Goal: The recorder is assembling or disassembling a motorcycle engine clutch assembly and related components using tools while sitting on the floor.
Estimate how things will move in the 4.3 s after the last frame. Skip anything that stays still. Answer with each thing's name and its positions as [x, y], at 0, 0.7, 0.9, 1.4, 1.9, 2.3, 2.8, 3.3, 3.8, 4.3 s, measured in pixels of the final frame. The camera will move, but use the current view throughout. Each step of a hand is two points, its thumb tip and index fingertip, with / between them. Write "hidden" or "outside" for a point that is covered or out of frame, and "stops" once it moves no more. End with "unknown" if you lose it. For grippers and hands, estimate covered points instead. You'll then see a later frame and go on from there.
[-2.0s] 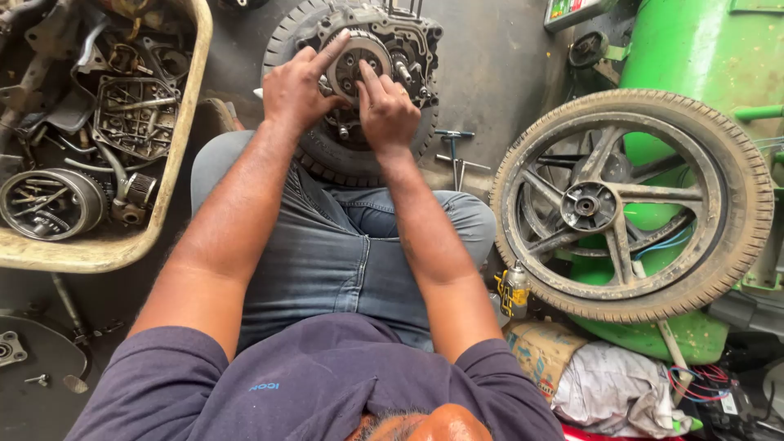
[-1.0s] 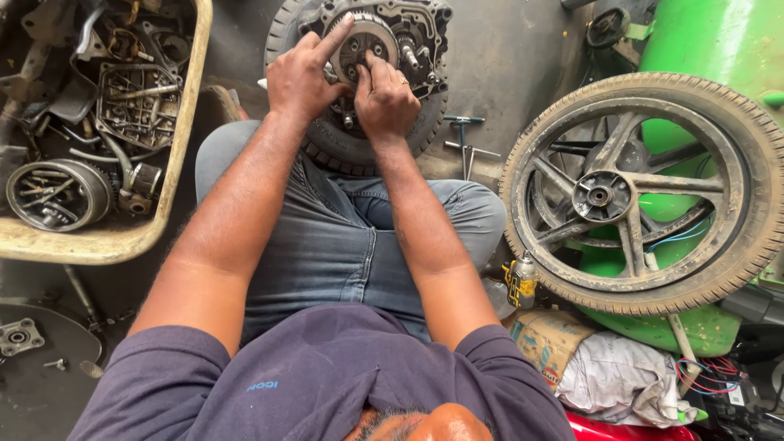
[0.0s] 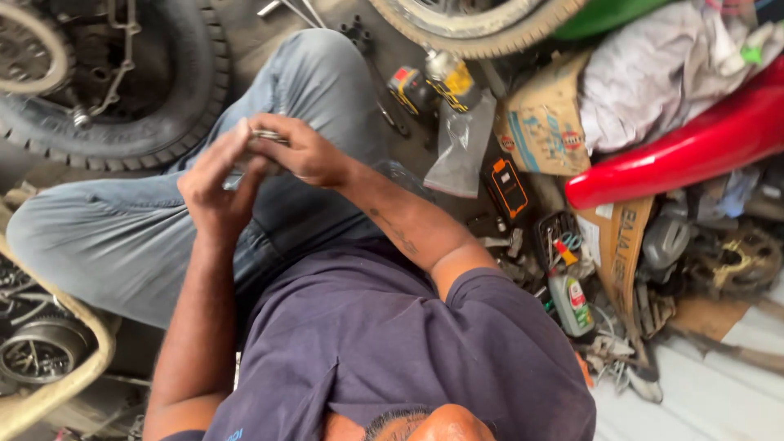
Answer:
yellow cordless impact wrench: [441, 83] [441, 83] [441, 83] [441, 83] [441, 83] [441, 83] [441, 83] [471, 121] [469, 218] [407, 321]
black deep socket: hidden [478, 179] [478, 179] [478, 179] [496, 167] [508, 159] [363, 154] [318, 193] [301, 188] [322, 206]
dirty white rag: [261, 147] [437, 84] [432, 77] [447, 92] [447, 92] [447, 92] [447, 92] [447, 92] hidden hidden
clear plastic zip bag: [461, 147] [461, 147] [461, 147] [468, 98] [472, 272] stops
left hand: [262, 156]/[245, 126] [84, 144]/[62, 117] [97, 142]/[75, 123] [130, 141]/[122, 122] [108, 175]/[125, 177] [247, 128]/[252, 123] [385, 158]/[380, 161] [349, 182]/[325, 205] [283, 155]/[303, 155] [272, 169]/[308, 170]
right hand: [256, 141]/[241, 140] [362, 95]/[373, 98] [350, 91]/[362, 100] [379, 104]/[383, 98] [478, 158]/[488, 161] [492, 157]/[510, 150] [466, 118]/[476, 116] [450, 106]/[463, 89] [432, 186]/[430, 159] [381, 225]/[378, 204]

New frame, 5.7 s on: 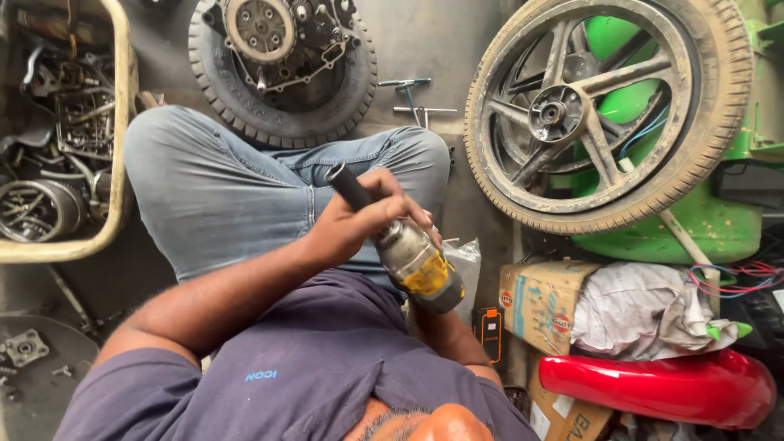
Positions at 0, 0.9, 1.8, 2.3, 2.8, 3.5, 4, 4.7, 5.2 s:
yellow cordless impact wrench: [419, 263] [410, 323] [383, 265] [381, 254] [360, 261] [518, 217] [490, 201] [483, 214] [483, 214]
black deep socket: [349, 187] [323, 263] [341, 219] [342, 220] [334, 183] [532, 158] [502, 157] [507, 175] [507, 175]
left hand: [401, 212]/[397, 199] [333, 219]/[313, 232] [348, 149]/[356, 126] [356, 169]/[358, 136] [363, 183]/[371, 154] [340, 139]/[344, 133] [324, 134]/[325, 127] [337, 140]/[341, 133] [337, 142]/[337, 135]
right hand: [384, 243]/[393, 227] [368, 259]/[364, 240] [364, 243]/[370, 225] [354, 244]/[356, 218] [355, 241]/[362, 233] [486, 206]/[498, 195] [470, 196]/[479, 190] [448, 212]/[453, 215] [443, 160]/[448, 166]

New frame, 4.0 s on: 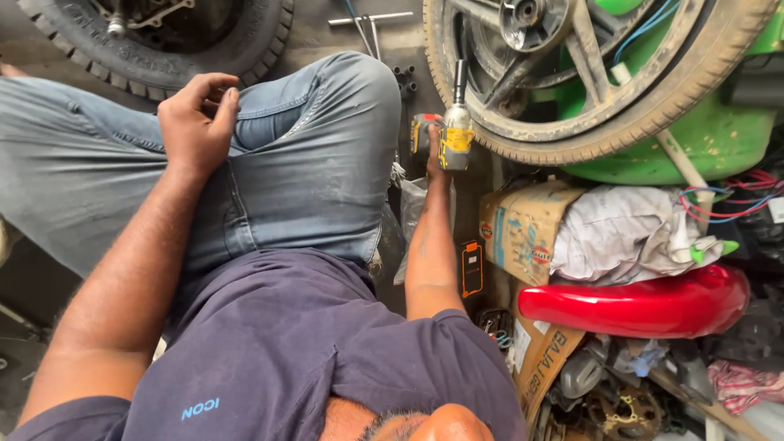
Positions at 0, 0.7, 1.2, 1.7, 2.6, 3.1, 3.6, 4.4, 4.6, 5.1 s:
yellow cordless impact wrench: [451, 138] [454, 154] stops
black deep socket: [461, 77] [476, 103] stops
clutch holder tool with round pronged head and flat handle: [404, 83] [404, 83] [413, 87] [413, 17] [181, 35] [126, 13] outside outside outside outside
left hand: [232, 91]/[231, 81] [251, 96]/[254, 86] [252, 100]/[249, 90] [283, 108]/[257, 57] [135, 38]/[136, 44] [148, 73]/[102, 32] outside outside outside outside
right hand: [431, 127]/[439, 118] [408, 150]/[414, 153] [395, 85]/[402, 91] [421, 27]/[431, 10] [242, 110]/[262, 97] [115, 61]/[113, 51] [231, 18]/outside [230, 49]/[248, 14] [222, 54]/[233, 22] [213, 63]/[215, 41]

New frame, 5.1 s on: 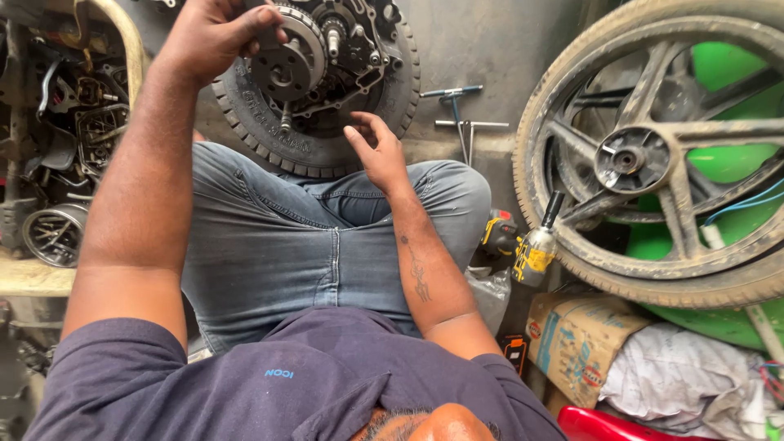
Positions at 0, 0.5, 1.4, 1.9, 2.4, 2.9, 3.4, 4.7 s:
yellow cordless impact wrench: [524, 251] [524, 251] [524, 251] [524, 251] [524, 251] [524, 251] [524, 251] [532, 235]
black deep socket: [552, 208] [552, 208] [552, 208] [552, 208] [552, 208] [552, 208] [552, 208] [559, 186]
clutch holder tool with round pronged head and flat handle: [270, 43] [253, 41] [255, 34] [260, 38] [264, 34] [257, 37] [238, 54] hidden
left hand: [271, 13]/[276, 18] [246, 9]/[251, 22] [235, 2]/[244, 11] [254, 4]/[256, 14] [260, 7]/[261, 11] [261, 13]/outside [227, 47]/[215, 66] unknown
right hand: [348, 130]/[353, 114] [343, 128]/[348, 111] [342, 129]/[344, 116] [340, 132]/[343, 121] [341, 133]/[344, 123] [343, 133]/[346, 123] [344, 135]/[348, 127] [508, 221]/[526, 222]

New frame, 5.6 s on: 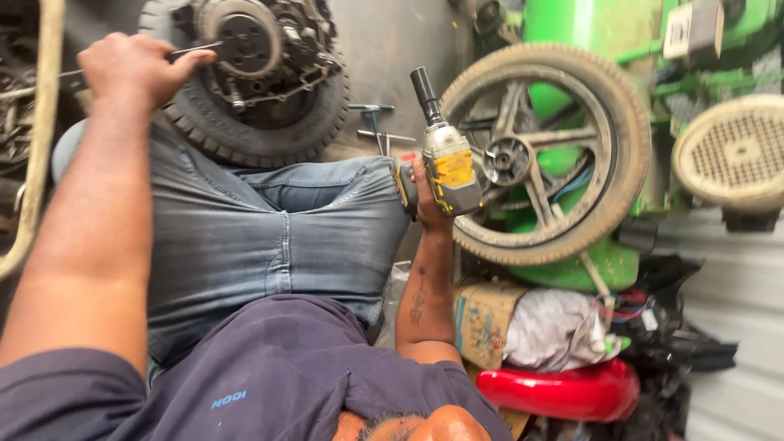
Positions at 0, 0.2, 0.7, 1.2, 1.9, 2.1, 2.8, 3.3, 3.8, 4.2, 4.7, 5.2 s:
yellow cordless impact wrench: [446, 172] [420, 161] [304, 118] [301, 79] [298, 65] [299, 65] [293, 63] [300, 63] [302, 58] [303, 59] [302, 58] [293, 66]
black deep socket: [424, 91] [382, 79] [246, 64] [236, 54] [233, 51] [233, 52] [231, 52] [230, 52] [231, 47] [233, 50] hidden hidden
clutch holder tool with round pronged head and flat handle: [202, 49] [200, 52] [193, 53] [195, 58] [195, 59] [197, 61] [200, 63] [196, 62] [199, 58] [198, 59] [199, 57] [185, 56]
left hand: [210, 61]/[168, 62] [213, 61]/[172, 60] [215, 59]/[178, 56] [220, 65]/[186, 61] [222, 66]/[185, 79] [223, 66]/[186, 81] [220, 64]/[186, 82] [221, 62]/[182, 86] [222, 60]/[183, 82] [222, 59]/[185, 81] [225, 59]/[187, 68] [214, 63]/[177, 71]
right hand: [418, 163]/[419, 165] [391, 155]/[394, 154] [302, 134]/[313, 107] [309, 90]/[302, 61] [308, 72]/[303, 55] [309, 72]/[306, 55] [289, 70]/[293, 52] [299, 68]/[300, 51] [302, 64]/[304, 48] [302, 65]/[306, 49] [302, 63]/[294, 41] [301, 62]/[282, 51]

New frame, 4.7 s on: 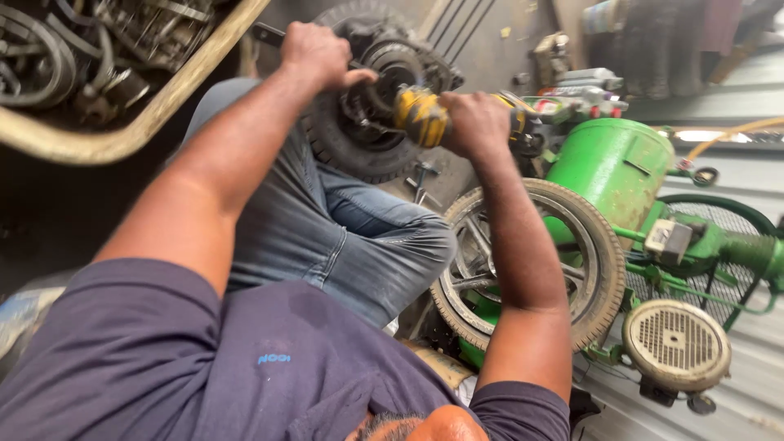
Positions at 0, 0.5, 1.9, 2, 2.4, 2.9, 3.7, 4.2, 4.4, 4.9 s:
yellow cordless impact wrench: [435, 118] [432, 123] [445, 307] [451, 297] [457, 256] [455, 257] [484, 233] stops
black deep socket: hidden hidden [437, 258] [445, 248] [474, 216] [470, 221] hidden hidden hidden [505, 211]
clutch holder tool with round pronged head and flat handle: [353, 66] [348, 61] [346, 59] [343, 61] [335, 62] [339, 69] [465, 247] [411, 289] [404, 282] [394, 299]
left hand: [376, 82]/[333, 65] [370, 82]/[328, 64] [335, 64]/[305, 46] [329, 69]/[301, 50] [322, 69]/[290, 50] [326, 73]/[294, 54] [482, 248]/[462, 281] [421, 154]/[413, 157] [406, 136]/[398, 140] [398, 163]/[391, 161]
right hand: [440, 124]/[444, 106] [447, 127]/[438, 111] [429, 292]/[428, 295] [429, 282]/[431, 285] [450, 239]/[451, 240] [444, 240]/[445, 239] [434, 298]/[406, 286] [400, 315]/[387, 326] [390, 302]/[378, 312] [368, 254]/[367, 250]

